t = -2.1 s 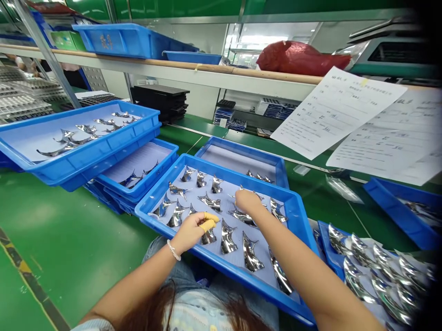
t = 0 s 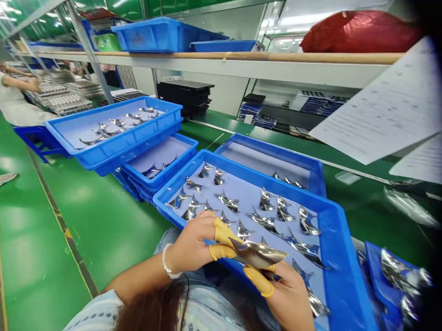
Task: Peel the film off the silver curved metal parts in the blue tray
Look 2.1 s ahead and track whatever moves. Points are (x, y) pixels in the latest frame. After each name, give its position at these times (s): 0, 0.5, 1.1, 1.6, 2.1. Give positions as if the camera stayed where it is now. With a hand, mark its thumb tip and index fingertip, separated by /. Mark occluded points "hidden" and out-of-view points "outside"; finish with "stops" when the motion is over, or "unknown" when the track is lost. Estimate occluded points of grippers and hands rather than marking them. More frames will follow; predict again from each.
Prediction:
silver curved metal part: (257, 254) (257, 249) (247, 258) (238, 237) (244, 235)
left hand: (239, 257)/(239, 250) (244, 263)/(238, 255) (239, 258)/(232, 261) (233, 225)/(226, 232) (235, 222)/(232, 232)
right hand: (242, 265)/(239, 265) (246, 268)/(241, 265) (263, 264)/(252, 237) (252, 266)/(237, 266) (263, 262)/(252, 266)

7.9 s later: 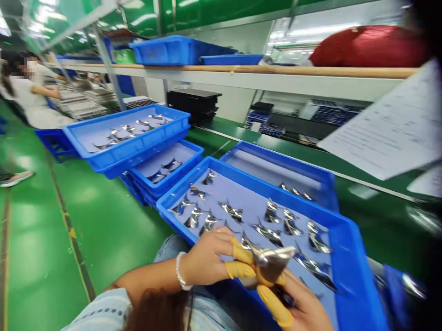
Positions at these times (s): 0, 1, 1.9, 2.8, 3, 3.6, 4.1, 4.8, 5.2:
silver curved metal part: (271, 263) (266, 262) (246, 248) (266, 260) (266, 261) (260, 267) (262, 269) (269, 273) (248, 261)
left hand: (261, 280)/(256, 274) (262, 290)/(250, 279) (242, 233)/(233, 240) (260, 289)/(249, 279) (262, 288)/(250, 280) (255, 272)/(246, 271) (254, 276)/(244, 276) (252, 290)/(248, 284) (245, 253)/(236, 255)
right hand: (258, 290)/(253, 276) (258, 282)/(251, 283) (263, 285)/(250, 280) (257, 286)/(250, 289) (256, 285)/(249, 290) (257, 290)/(250, 295) (257, 293)/(251, 299) (254, 295)/(247, 298) (259, 289)/(247, 293)

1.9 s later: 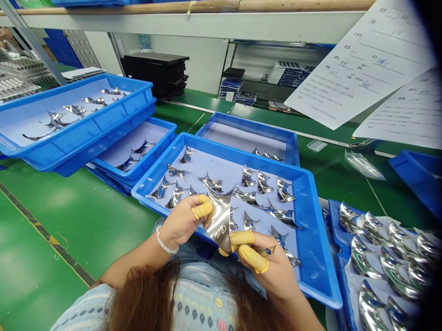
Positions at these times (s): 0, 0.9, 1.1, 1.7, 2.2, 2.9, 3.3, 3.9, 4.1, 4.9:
silver curved metal part: (220, 219) (239, 225) (239, 226) (234, 232) (235, 235) (241, 237) (223, 230) (223, 222) (226, 220) (229, 222)
left hand: (214, 206)/(209, 213) (233, 255)/(224, 247) (235, 254)/(225, 248) (228, 241)/(221, 241) (226, 246)/(219, 246) (225, 259)/(223, 252) (219, 224)/(212, 227) (219, 207)/(217, 216) (218, 205)/(215, 216) (223, 225)/(217, 223)
right hand: (237, 247)/(226, 246) (233, 249)/(227, 253) (231, 249)/(227, 254) (232, 253)/(228, 257) (232, 256)/(228, 262) (230, 259)/(225, 262) (234, 252)/(225, 257) (230, 253)/(225, 251) (236, 251)/(233, 250) (233, 252)/(232, 246)

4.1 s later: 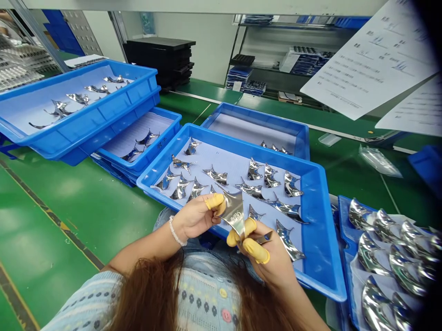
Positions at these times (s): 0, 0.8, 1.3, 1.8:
silver curved metal part: (233, 211) (235, 214) (244, 223) (244, 215)
left hand: (224, 197)/(220, 207) (230, 216)/(223, 214) (233, 229)/(226, 229) (234, 219)/(226, 217)
right hand: (243, 242)/(238, 241) (238, 243)/(237, 238) (237, 245)/(236, 236) (240, 235)/(239, 225)

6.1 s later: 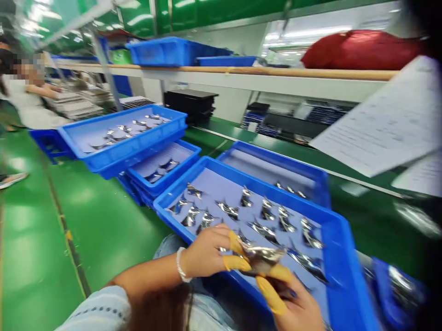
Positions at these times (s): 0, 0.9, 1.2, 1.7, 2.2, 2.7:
silver curved metal part: (261, 258) (280, 284) (275, 273) (248, 252) (252, 249) (255, 246)
left hand: (255, 272)/(251, 264) (259, 289)/(262, 284) (260, 286)/(259, 279) (248, 239)/(243, 243) (248, 235)/(244, 242) (248, 240)/(250, 236)

